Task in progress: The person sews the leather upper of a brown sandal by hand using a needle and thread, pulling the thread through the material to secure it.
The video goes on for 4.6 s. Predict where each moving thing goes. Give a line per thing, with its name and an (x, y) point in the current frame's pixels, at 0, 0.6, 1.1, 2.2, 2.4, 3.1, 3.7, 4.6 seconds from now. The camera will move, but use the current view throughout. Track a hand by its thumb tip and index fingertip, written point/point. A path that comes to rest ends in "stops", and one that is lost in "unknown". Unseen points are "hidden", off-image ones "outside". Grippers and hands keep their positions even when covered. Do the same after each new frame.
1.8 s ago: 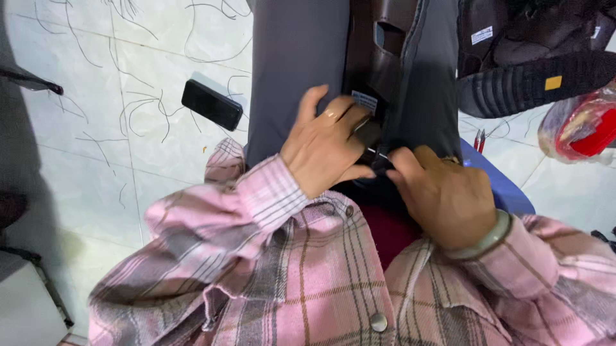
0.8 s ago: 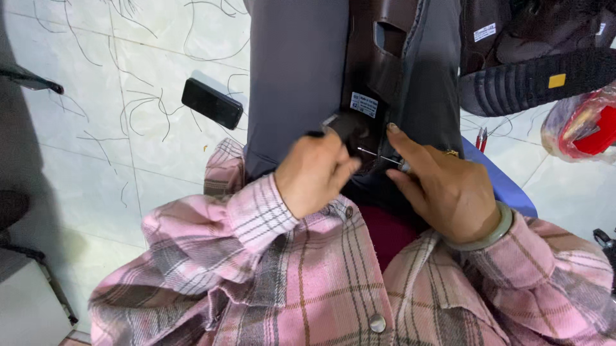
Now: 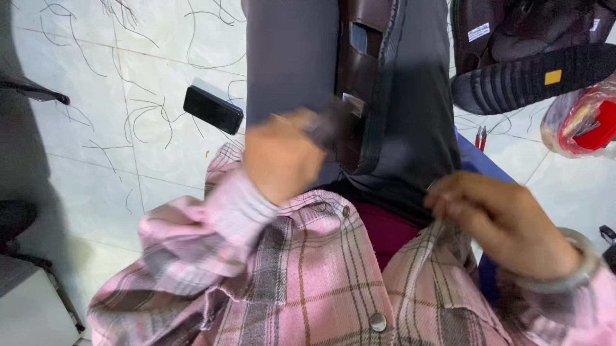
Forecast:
wooden-handled sewing awl: (435, 188) (410, 190) hidden (386, 154) (382, 152) (387, 154) (410, 156) (428, 156)
dark sewing thread: hidden (310, 120) hidden (328, 147) (349, 148) (303, 135) (268, 126) (357, 146)
left hand: (316, 132)/(330, 120) (377, 235)/(380, 220) (333, 147)/(309, 145) (168, 85)/(161, 71) (335, 156)/(314, 140) (360, 190)/(355, 190) (363, 175)/(357, 139) (329, 145)/(312, 164)
right hand: (450, 202)/(433, 206) (398, 194)/(371, 172) (428, 164)/(425, 140) (411, 176)/(390, 146) (412, 173)/(389, 146) (380, 164)/(406, 166) (439, 170)/(402, 128) (393, 157)/(390, 163)

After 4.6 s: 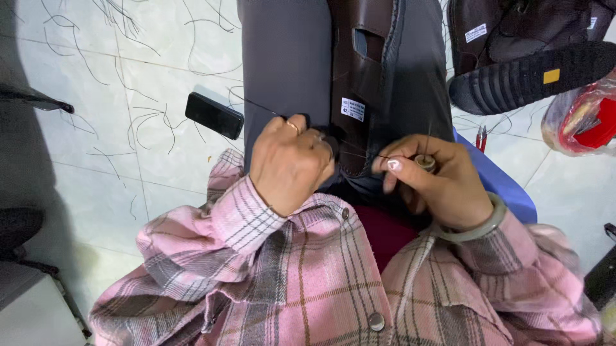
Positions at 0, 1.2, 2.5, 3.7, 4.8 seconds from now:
brown leather sandal: (364, 69) (364, 69) (370, 74) (363, 101) (365, 107)
wooden-handled sewing awl: (424, 161) (447, 168) (403, 151) (394, 189) (391, 192)
dark sewing thread: (354, 152) hidden (262, 124) (277, 159) hidden
left hand: (327, 151)/(311, 170) (195, 24)/(197, 57) (363, 177)/(356, 128) (395, 222)/(359, 202) (365, 217)/(342, 199)
right hand: (390, 163)/(387, 168) (442, 136)/(450, 165) (406, 163)/(391, 149) (350, 229)/(397, 165) (381, 198)/(384, 156)

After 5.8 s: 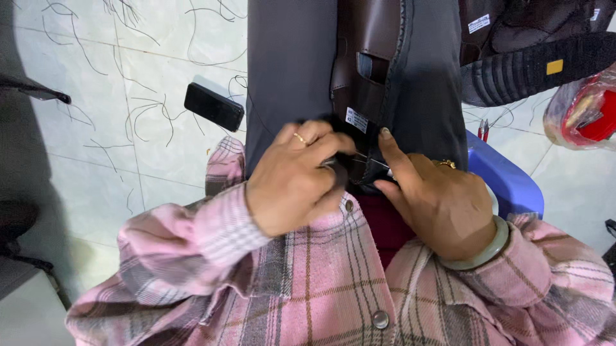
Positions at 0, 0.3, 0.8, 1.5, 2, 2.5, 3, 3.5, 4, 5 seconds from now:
wooden-handled sewing awl: (392, 172) (401, 164) (412, 175) (427, 176) (419, 176) (584, 150) (432, 162) (409, 159) (386, 156) (391, 167)
dark sewing thread: (358, 161) (358, 159) (359, 156) (359, 151) (303, 117) (346, 134) (387, 150) (323, 132) (271, 117) hidden
left hand: (346, 190)/(335, 188) (343, 153)/(340, 151) (367, 174)/(363, 155) (317, 142)/(312, 126) (370, 197)/(366, 193) (328, 145)/(314, 144) (227, 15)/(221, 52) (274, 117)/(282, 122) (368, 183)/(339, 146) (349, 159)/(341, 151)
right hand: (375, 181)/(384, 137) (386, 172)/(392, 134) (435, 189)/(406, 149) (404, 190)/(411, 180) (410, 175)/(384, 172) (544, 127)/(537, 117) (400, 160)/(428, 171) (432, 171)/(419, 140) (420, 174)/(396, 151) (385, 176)/(404, 169)

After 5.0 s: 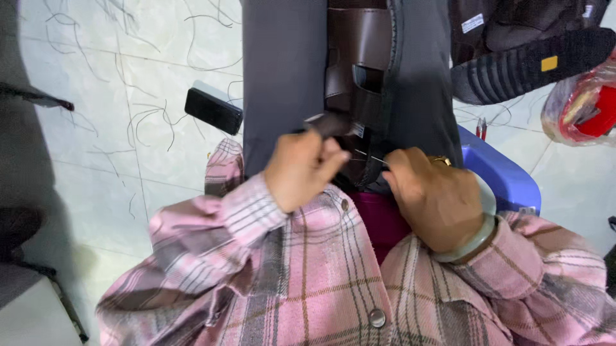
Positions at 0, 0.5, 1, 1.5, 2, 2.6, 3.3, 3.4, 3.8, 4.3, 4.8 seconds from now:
wooden-handled sewing awl: (385, 163) (384, 162) (375, 156) (390, 161) (438, 218) (414, 180) (566, 143) (535, 146) (414, 158) (412, 151) (432, 161)
dark sewing thread: hidden hidden (347, 153) hidden hidden (353, 155) (367, 165) (369, 166) (376, 172) (379, 141) hidden
left hand: (343, 156)/(336, 149) (353, 175)/(344, 153) (345, 163)/(339, 143) (351, 177)/(349, 134) (348, 156)/(328, 164) (334, 157)/(312, 163) (348, 161)/(331, 156) (346, 149)/(314, 168) (330, 138)/(313, 146) (338, 154)/(312, 159) (230, 59)/(238, 86)
right hand: (380, 172)/(398, 166) (382, 176)/(380, 141) (387, 173)/(380, 146) (413, 176)/(383, 146) (471, 231)/(450, 216) (379, 180)/(379, 185) (530, 125)/(524, 116) (436, 166)/(430, 145) (385, 152)/(391, 153) (385, 148)/(398, 153) (394, 161)/(401, 171)

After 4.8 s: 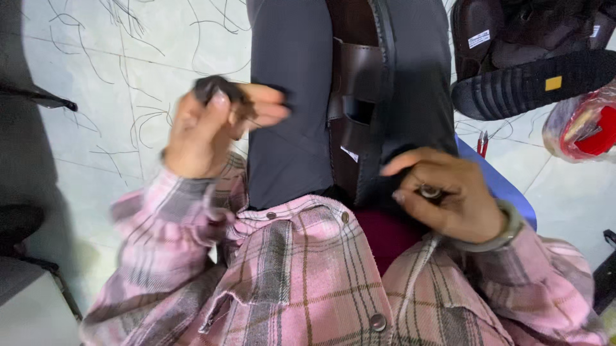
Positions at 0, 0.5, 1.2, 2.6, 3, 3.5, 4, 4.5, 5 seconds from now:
wooden-handled sewing awl: (429, 191) (427, 181) (376, 175) (389, 178) (389, 180) (398, 178) (421, 224) (415, 190) (435, 185)
dark sewing thread: hidden hidden (252, 143) (336, 164) (288, 159) (309, 162) (330, 164) (349, 166) (289, 137)
left hand: (234, 91)/(242, 115) (324, 183)/(303, 162) (352, 199)/(327, 164) (288, 152)/(288, 141) (353, 223)/(344, 217) (352, 188)/(348, 151) (334, 162)/(338, 165) (337, 180)/(314, 188) (344, 183)/(334, 169)
right hand: (392, 189)/(399, 198) (392, 173)/(399, 192) (405, 198)/(386, 172) (384, 186)/(383, 148) (386, 187)/(382, 149) (404, 192)/(384, 152) (446, 233)/(427, 226) (384, 192)/(386, 195) (463, 181)/(458, 145)

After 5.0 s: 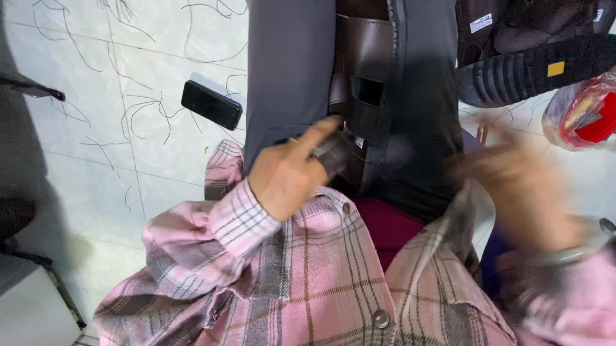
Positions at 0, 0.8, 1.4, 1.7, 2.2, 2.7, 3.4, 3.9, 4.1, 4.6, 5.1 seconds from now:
brown leather sandal: (364, 102) (362, 94) (362, 94) (368, 99) (369, 116) (375, 122) (368, 113) (369, 128) (374, 129) (365, 125) (370, 120)
wooden-handled sewing awl: (441, 174) (482, 163) (444, 167) (451, 162) (418, 52) (400, 107) (380, 170) (387, 183) (394, 190) (398, 191) (402, 182)
dark sewing thread: (289, 125) (295, 121) (294, 145) (293, 145) (291, 146) (297, 166) (353, 172) (265, 165) (360, 184) (341, 181) (358, 178)
left hand: (347, 173)/(335, 158) (224, 45)/(227, 81) (204, 100)/(201, 98) (375, 197)/(370, 148) (86, 124)/(84, 130) (200, 151)/(192, 148) (369, 199)/(349, 143) (373, 211)/(349, 170) (347, 190)/(338, 186) (312, 206)/(290, 205) (347, 183)/(339, 186)
right hand: (468, 171)/(463, 134) (453, 158)/(459, 175) (423, 179)/(418, 149) (422, 167)/(426, 140) (388, 39)/(414, 36) (431, 170)/(419, 136) (428, 189)/(392, 169) (389, 193)/(402, 192) (379, 202)/(404, 191) (385, 196)/(396, 151) (391, 193)/(398, 147)

